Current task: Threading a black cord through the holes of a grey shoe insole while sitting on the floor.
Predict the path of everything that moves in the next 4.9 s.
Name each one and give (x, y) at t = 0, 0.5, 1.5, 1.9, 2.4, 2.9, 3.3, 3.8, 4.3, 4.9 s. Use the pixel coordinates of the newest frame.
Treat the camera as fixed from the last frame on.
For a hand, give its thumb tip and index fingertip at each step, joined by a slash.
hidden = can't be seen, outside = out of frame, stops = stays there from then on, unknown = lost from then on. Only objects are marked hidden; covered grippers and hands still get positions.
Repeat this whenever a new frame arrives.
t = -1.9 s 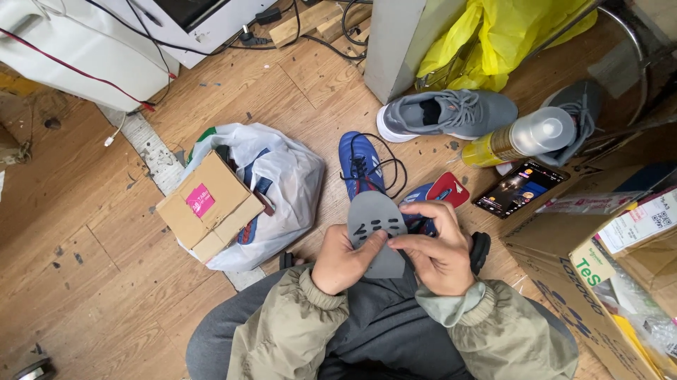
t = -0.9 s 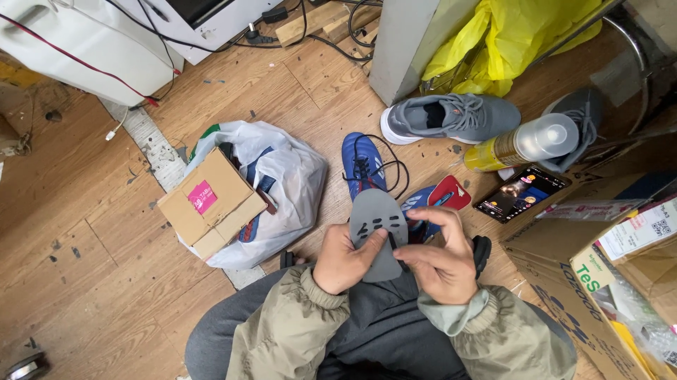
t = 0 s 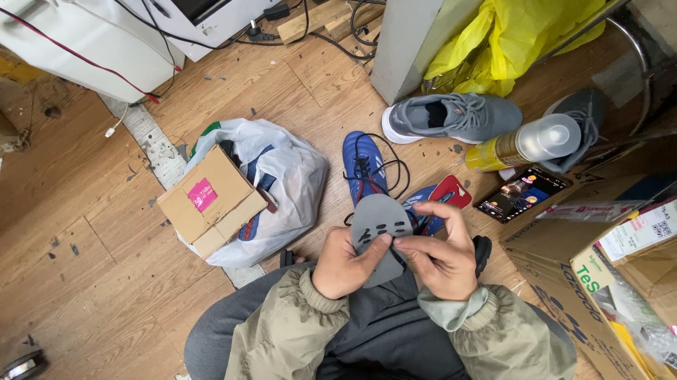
right hand: (399, 240)/(395, 240) (392, 243)/(403, 231) (397, 247)/(404, 244) (399, 243)/(401, 247) (401, 262)/(404, 263) (400, 247)/(404, 252) (401, 254)/(405, 257) (398, 247)/(403, 261) (403, 242)/(406, 256) (398, 255)/(399, 258)

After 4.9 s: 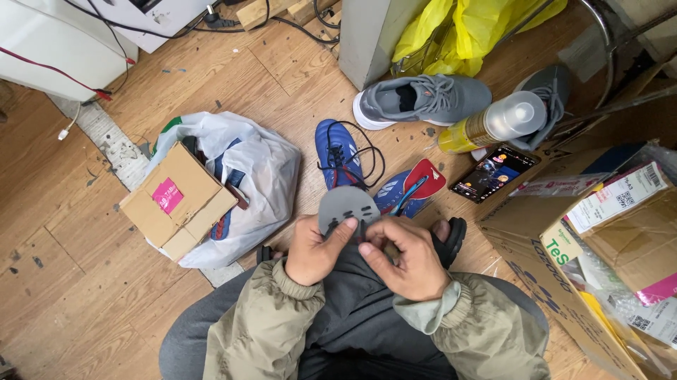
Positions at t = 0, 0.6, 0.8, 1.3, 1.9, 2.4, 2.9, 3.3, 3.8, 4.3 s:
grey shoe insole: (348, 216) (347, 214) (347, 218) (349, 221) (343, 215) (347, 219) (343, 215) (345, 215) (296, 185) (302, 194)
black cord: (362, 231) (359, 234) (361, 230) (360, 233) (353, 244) (359, 238) (356, 239) (358, 249) (404, 280) (390, 273)
left hand: (350, 224)/(352, 236) (346, 219)/(347, 233) (351, 226)/(351, 239) (355, 227)/(354, 240) (347, 222)/(347, 227) (353, 226)/(351, 239) (344, 219)/(344, 228) (345, 217)/(342, 224) (297, 189)/(288, 180) (301, 200)/(295, 177)
right hand: (367, 245)/(369, 247) (360, 254)/(369, 270) (365, 244)/(369, 246) (367, 242)/(369, 253) (358, 272)/(371, 275) (364, 252)/(370, 264) (364, 257)/(369, 271) (365, 274)/(375, 283) outside (541, 348)/(532, 340)

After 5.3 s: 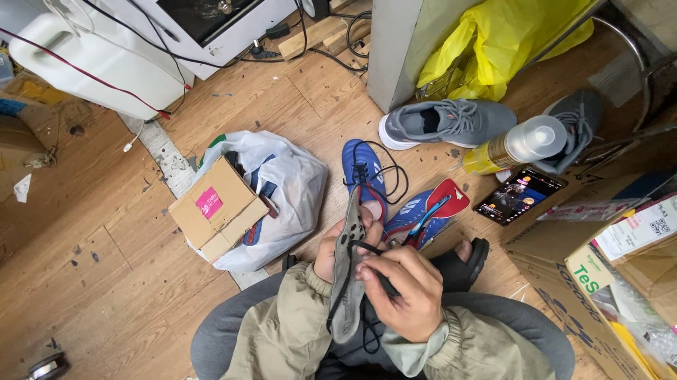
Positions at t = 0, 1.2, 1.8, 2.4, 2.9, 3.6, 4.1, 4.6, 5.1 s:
grey shoe insole: (347, 264) (372, 222) (364, 225) (326, 194) (298, 192) (327, 182) (357, 188) (366, 192) (357, 195)
black cord: (372, 264) (368, 301) (374, 311) (425, 286) (425, 270) (426, 250) (391, 221) (392, 213) (390, 224)
left hand: (357, 240)/(366, 222) (375, 232)/(372, 213) (379, 255)/(371, 249) (329, 194)/(317, 189) (292, 187)/(277, 186) (325, 184)/(279, 164) (350, 202)/(367, 190) (370, 202)/(378, 193) (372, 207)/(353, 224)
right hand: (362, 268)/(364, 258) (390, 237)/(392, 233) (400, 264)/(403, 262) outside unknown

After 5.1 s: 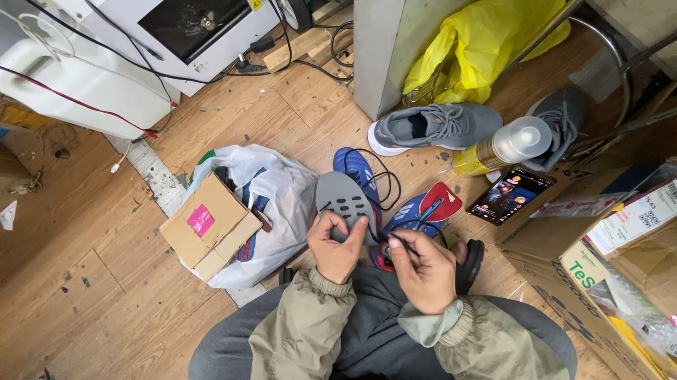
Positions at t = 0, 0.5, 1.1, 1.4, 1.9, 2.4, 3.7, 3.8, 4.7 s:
grey shoe insole: (347, 208) (362, 213) (364, 216) (361, 215) (365, 217) (368, 218) (382, 231) (381, 232) (380, 247)
black cord: (381, 236) (390, 229) (387, 243) (399, 239) (402, 236) (394, 238) (398, 267) (399, 266) (394, 292)
left hand: (363, 219)/(345, 238) (380, 225)/(371, 217) (382, 229)/(369, 216) (378, 225)/(366, 220) (382, 228)/(373, 225) (384, 230)/(379, 231) (393, 243)/(381, 238) (392, 244)/(379, 239) (393, 258)/(379, 246)
right hand: (396, 244)/(390, 239) (409, 239)/(391, 226) (389, 249)/(377, 232) (393, 245)/(386, 251) (396, 241)/(388, 263) (396, 241)/(392, 269) (406, 234)/(399, 239) (403, 236)/(397, 240) (401, 242)/(404, 261)

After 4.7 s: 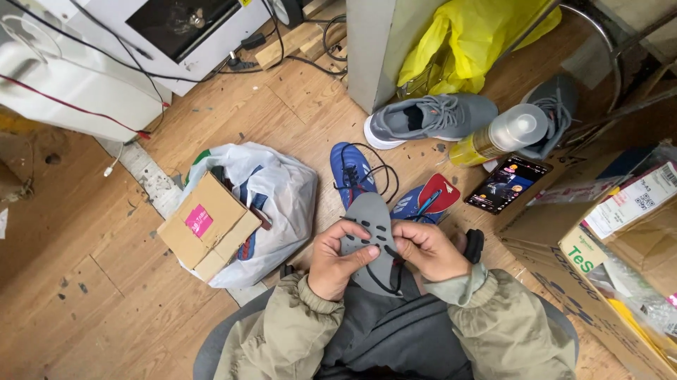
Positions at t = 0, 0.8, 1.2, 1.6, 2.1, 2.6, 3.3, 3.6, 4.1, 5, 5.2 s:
grey shoe insole: (371, 243) (354, 238) (360, 241) (357, 240) stops
left hand: (385, 253)/(371, 243) (360, 244)/(345, 238) (365, 256)/(356, 249) (364, 255)/(353, 250) (363, 255)/(352, 250) stops
right hand: (391, 237)/(395, 255) (473, 191)/(481, 179) (384, 243)/(373, 235) (376, 239)/(378, 239) (380, 231)/(381, 231) (377, 246)/(367, 234) (375, 234)/(371, 226) (374, 234)/(375, 233) (374, 244)/(374, 241) stops

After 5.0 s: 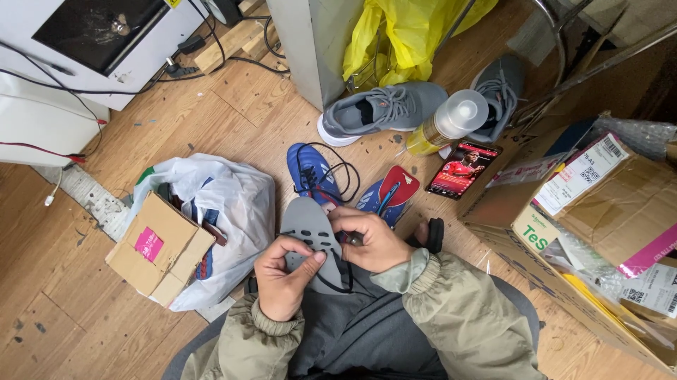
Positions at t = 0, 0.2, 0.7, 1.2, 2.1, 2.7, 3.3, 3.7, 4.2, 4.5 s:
black cord: (344, 287) (345, 287) (346, 288) (345, 289) (342, 288) (331, 298) (322, 266) (325, 252) (324, 256) (326, 250)
right hand: (337, 250)/(330, 242) (335, 250)/(329, 242) (333, 242)/(334, 240) (333, 236)/(333, 235) (331, 246)/(323, 233) (325, 249)/(326, 243) (326, 246)/(329, 244) (328, 236)/(329, 240) (328, 244)/(330, 245) (329, 238)/(331, 244)

